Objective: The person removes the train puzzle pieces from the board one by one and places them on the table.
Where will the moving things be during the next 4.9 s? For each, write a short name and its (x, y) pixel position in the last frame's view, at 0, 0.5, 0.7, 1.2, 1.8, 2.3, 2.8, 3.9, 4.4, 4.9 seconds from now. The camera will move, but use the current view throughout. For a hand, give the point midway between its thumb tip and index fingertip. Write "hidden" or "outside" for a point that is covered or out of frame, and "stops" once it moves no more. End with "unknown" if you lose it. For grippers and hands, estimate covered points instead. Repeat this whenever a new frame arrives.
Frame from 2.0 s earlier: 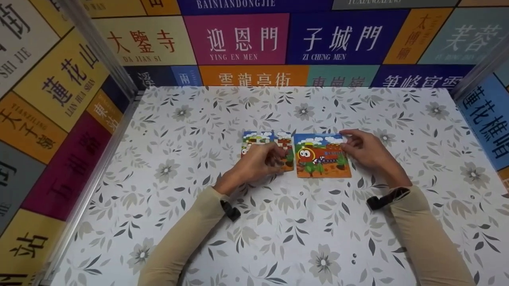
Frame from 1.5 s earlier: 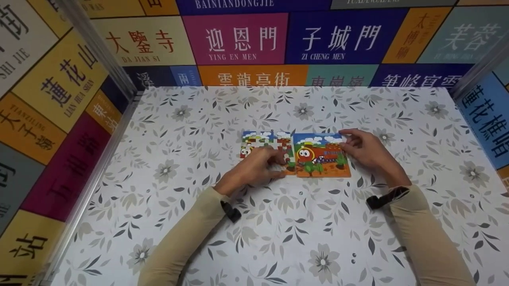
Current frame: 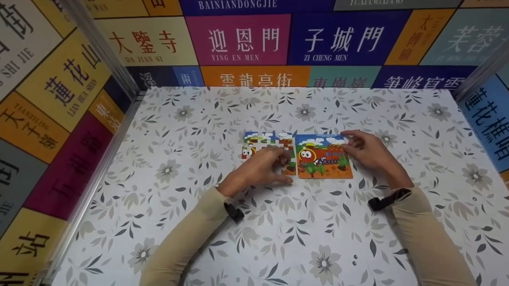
puzzle piece with cactus and train wheels: (285, 167) (301, 168) (310, 168) (319, 168) (319, 169) (320, 169) (321, 168) (322, 168) (322, 167) (318, 166)
left hand: (296, 167) (313, 166) (319, 168) (328, 164) (328, 164) (326, 163) (328, 162) (327, 163) (326, 162) (324, 158)

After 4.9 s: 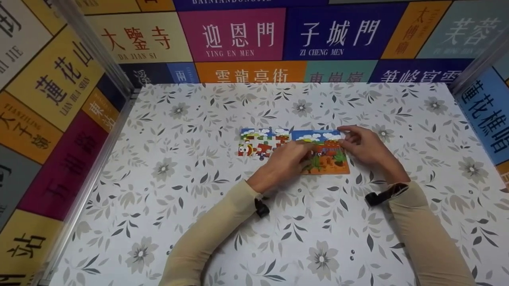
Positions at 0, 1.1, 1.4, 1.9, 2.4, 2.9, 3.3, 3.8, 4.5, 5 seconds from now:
puzzle piece with cactus and train wheels: (315, 162) (310, 161) (303, 157) (283, 153) (268, 161) (264, 165) (260, 165) stops
corner puzzle piece with green cactus: hidden hidden hidden hidden hidden hidden (253, 165) (255, 165) (266, 164) (289, 165)
left hand: (321, 153) (315, 151) (312, 147) (289, 147) (275, 153) (268, 159) (265, 163) (266, 163) (280, 161) (304, 165)

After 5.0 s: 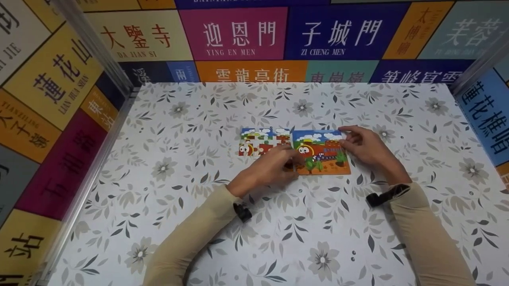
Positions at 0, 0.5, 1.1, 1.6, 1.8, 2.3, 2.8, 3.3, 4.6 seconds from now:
corner puzzle piece with green cactus: (290, 165) (303, 164) (305, 165) (305, 164) (306, 165) (305, 163) (302, 151) (280, 143) (249, 164)
left hand: (305, 165) (313, 160) (315, 158) (316, 157) (317, 157) (316, 160) (305, 143) (284, 139) (255, 158)

